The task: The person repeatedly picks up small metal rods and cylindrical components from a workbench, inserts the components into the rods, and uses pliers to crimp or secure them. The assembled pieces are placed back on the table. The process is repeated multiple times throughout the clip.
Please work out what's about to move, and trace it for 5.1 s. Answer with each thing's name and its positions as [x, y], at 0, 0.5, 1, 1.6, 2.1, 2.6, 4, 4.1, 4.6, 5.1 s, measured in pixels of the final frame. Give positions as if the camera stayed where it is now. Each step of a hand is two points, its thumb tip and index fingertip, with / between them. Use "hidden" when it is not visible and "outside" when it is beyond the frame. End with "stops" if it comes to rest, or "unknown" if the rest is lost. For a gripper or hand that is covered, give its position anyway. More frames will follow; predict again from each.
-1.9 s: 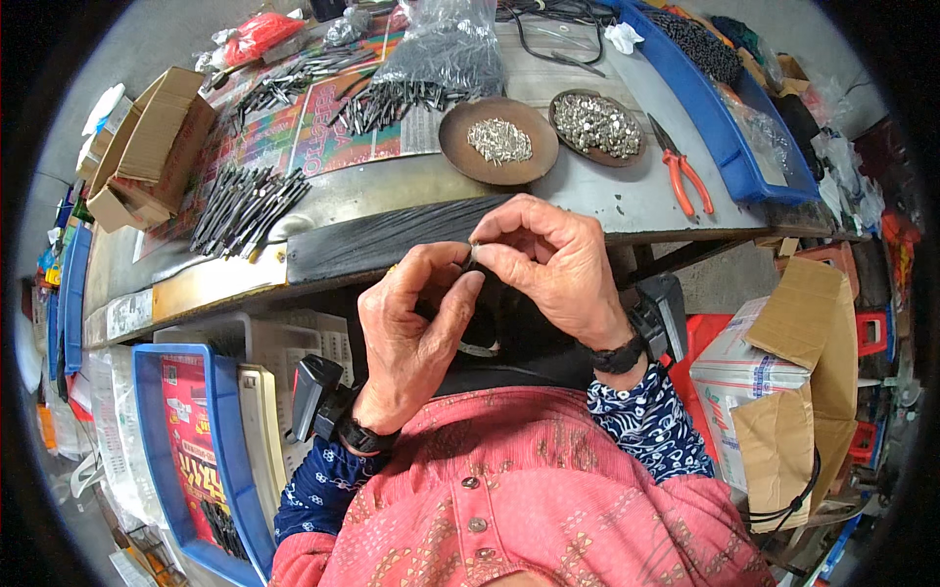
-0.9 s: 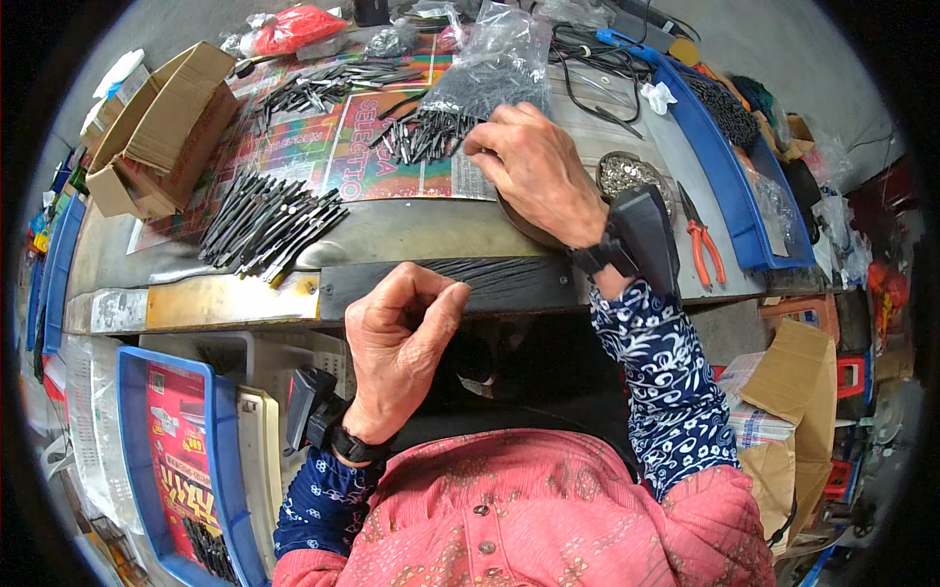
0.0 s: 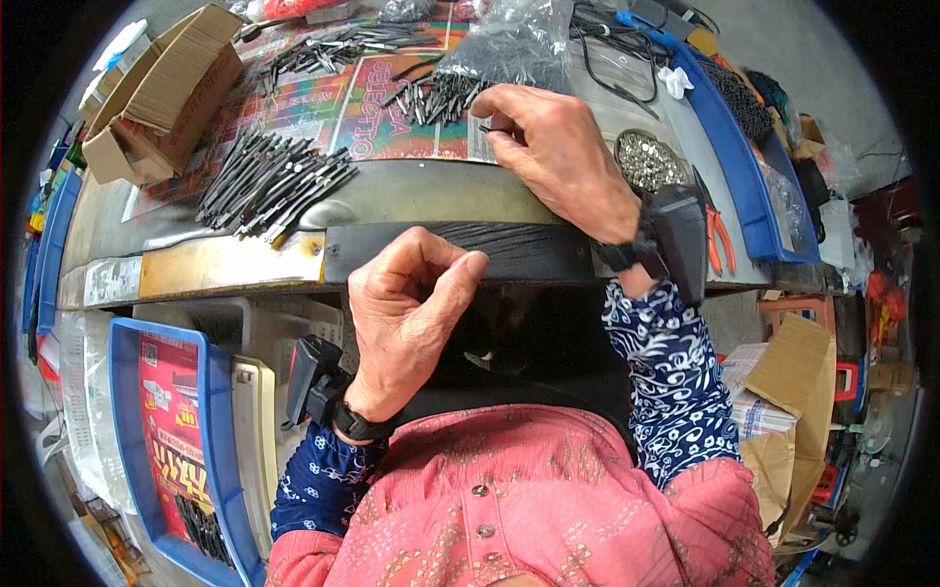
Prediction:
long black metal rod: hidden [505, 278] [547, 298] [548, 300] [552, 285] [530, 223] [523, 215] [524, 215] [516, 209] [527, 243]
short dark metal insert: [489, 128] [523, 193] [566, 291] [566, 293] [567, 282] [539, 204] [533, 202] [530, 205] [525, 197] [539, 225]
orange-handled pliers: [711, 217] [711, 217] [711, 217] [711, 217] [711, 217] [711, 213] [746, 219] [603, 228] [713, 210] [706, 218]
left hand: [480, 260]/[467, 273] [501, 285]/[500, 290] [541, 307]/[539, 309] [548, 309]/[540, 311] [550, 292]/[545, 298] [524, 236]/[527, 237] [521, 224]/[520, 224] [521, 221]/[521, 222] [514, 217]/[518, 217] [524, 251]/[526, 252]
right hand: [494, 132]/[485, 112] [544, 262]/[551, 237] [573, 269]/[589, 266] [566, 266]/[583, 274] [574, 264]/[589, 255] [696, 223]/[720, 212] [661, 234]/[672, 210] [604, 235]/[609, 208] [693, 220]/[707, 228] [693, 222]/[710, 228]

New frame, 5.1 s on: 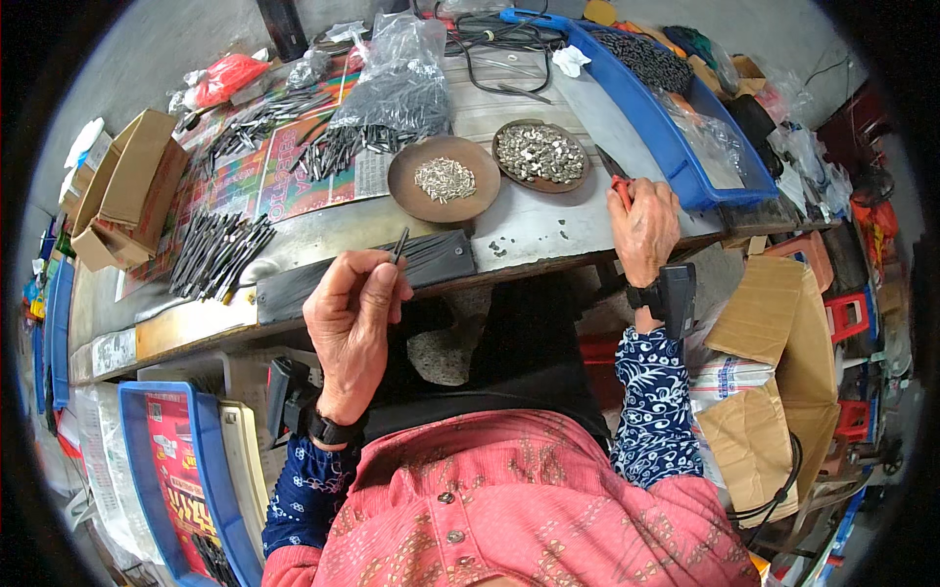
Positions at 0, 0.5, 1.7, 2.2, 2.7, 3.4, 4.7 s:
long black metal rod: [395, 258] [415, 264] [422, 273] [431, 290] [428, 297] [419, 289] [417, 286]
short dark metal insert: [402, 239] [422, 246] [429, 245] [442, 261] [444, 271] [428, 262] [423, 262]
left hand: [392, 265]/[399, 265] [413, 274]/[410, 257] [413, 284]/[416, 266] [423, 303]/[428, 284] [419, 308]/[423, 292] [410, 303]/[417, 285] [410, 305]/[413, 288]
right hand: [612, 192]/[633, 193] [551, 199]/[562, 174] [465, 267]/[465, 253] [444, 295]/[446, 279] [438, 298]/[467, 253] [433, 292]/[438, 276] [422, 297]/[437, 278]

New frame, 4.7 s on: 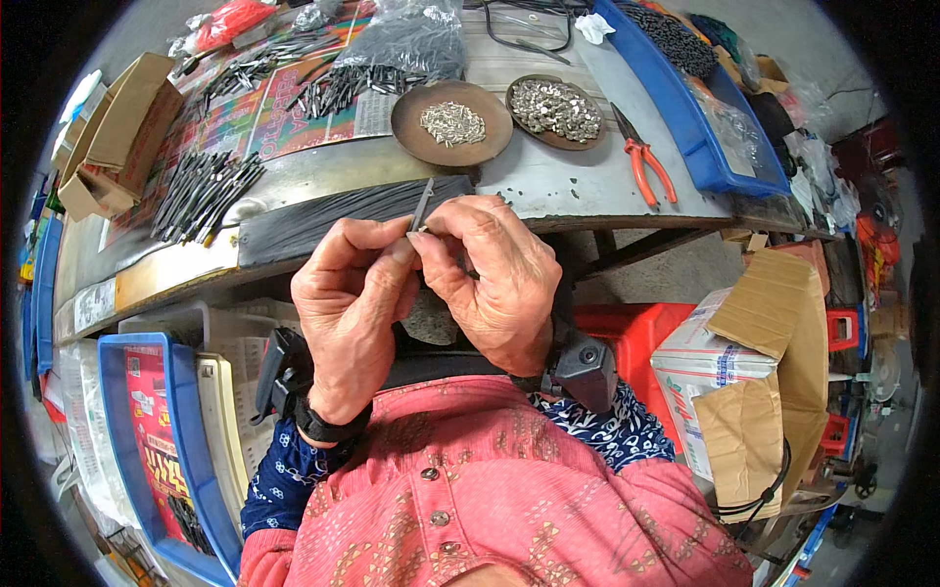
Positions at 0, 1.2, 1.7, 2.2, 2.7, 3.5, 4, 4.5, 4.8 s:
long black metal rod: [414, 227] [414, 222] [413, 221] [414, 223] [414, 219] [403, 236] [402, 241] [390, 258] [399, 246]
short dark metal insert: [423, 201] [422, 200] [421, 200] [423, 201] [422, 198] [414, 202] [422, 213] [423, 218] [424, 221]
left hand: [405, 248]/[410, 229] [401, 249]/[405, 234] [401, 249]/[405, 233] [401, 248]/[404, 233] [401, 250]/[403, 237] [394, 245]/[396, 223] [394, 249]/[382, 215] [392, 260]/[382, 239] [393, 262]/[386, 239]
right hand: [419, 241]/[438, 220] [406, 234]/[431, 236] [407, 229]/[428, 219] [408, 235]/[429, 228] [409, 226]/[434, 227] [419, 229]/[417, 221] [422, 242]/[430, 228] stops

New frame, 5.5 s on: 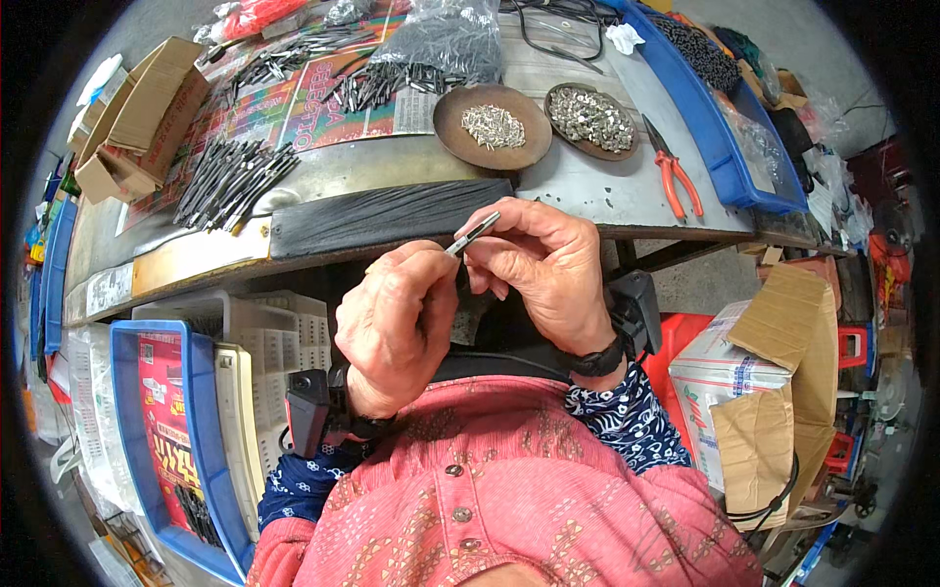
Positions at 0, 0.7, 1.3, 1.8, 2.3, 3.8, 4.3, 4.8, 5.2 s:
long black metal rod: [452, 249] [457, 255] [436, 237] [444, 244] [447, 246] [441, 252] [441, 253] [449, 245] [443, 250]
short dark metal insert: [480, 227] [484, 233] [448, 207] [458, 213] [465, 213] [456, 222] stops
small silver metal component: hidden hidden [472, 242] [448, 252] hidden [450, 255] stops
left hand: [439, 266]/[447, 253] [443, 267]/[448, 256] [429, 252]/[434, 231] [434, 256]/[439, 236] [438, 257]/[446, 239] [429, 264]/[436, 244] stops
right hand: [472, 252]/[462, 226] [472, 255]/[466, 235] [466, 252]/[467, 232] [460, 250]/[460, 240] [451, 253]/[461, 237] [466, 264]/[463, 239] [455, 257]/[460, 240] [441, 258]/[468, 256] [432, 262]/[469, 211]

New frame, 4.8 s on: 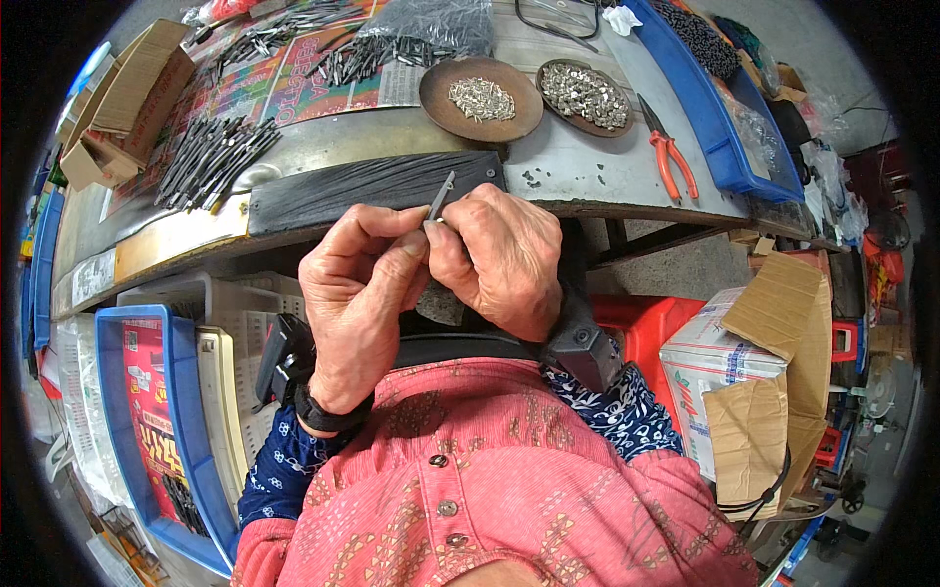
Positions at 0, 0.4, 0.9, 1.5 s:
right hand: [424, 231]/[452, 229] [413, 235]/[453, 182] [413, 209]/[461, 131] [409, 213]/[460, 147]

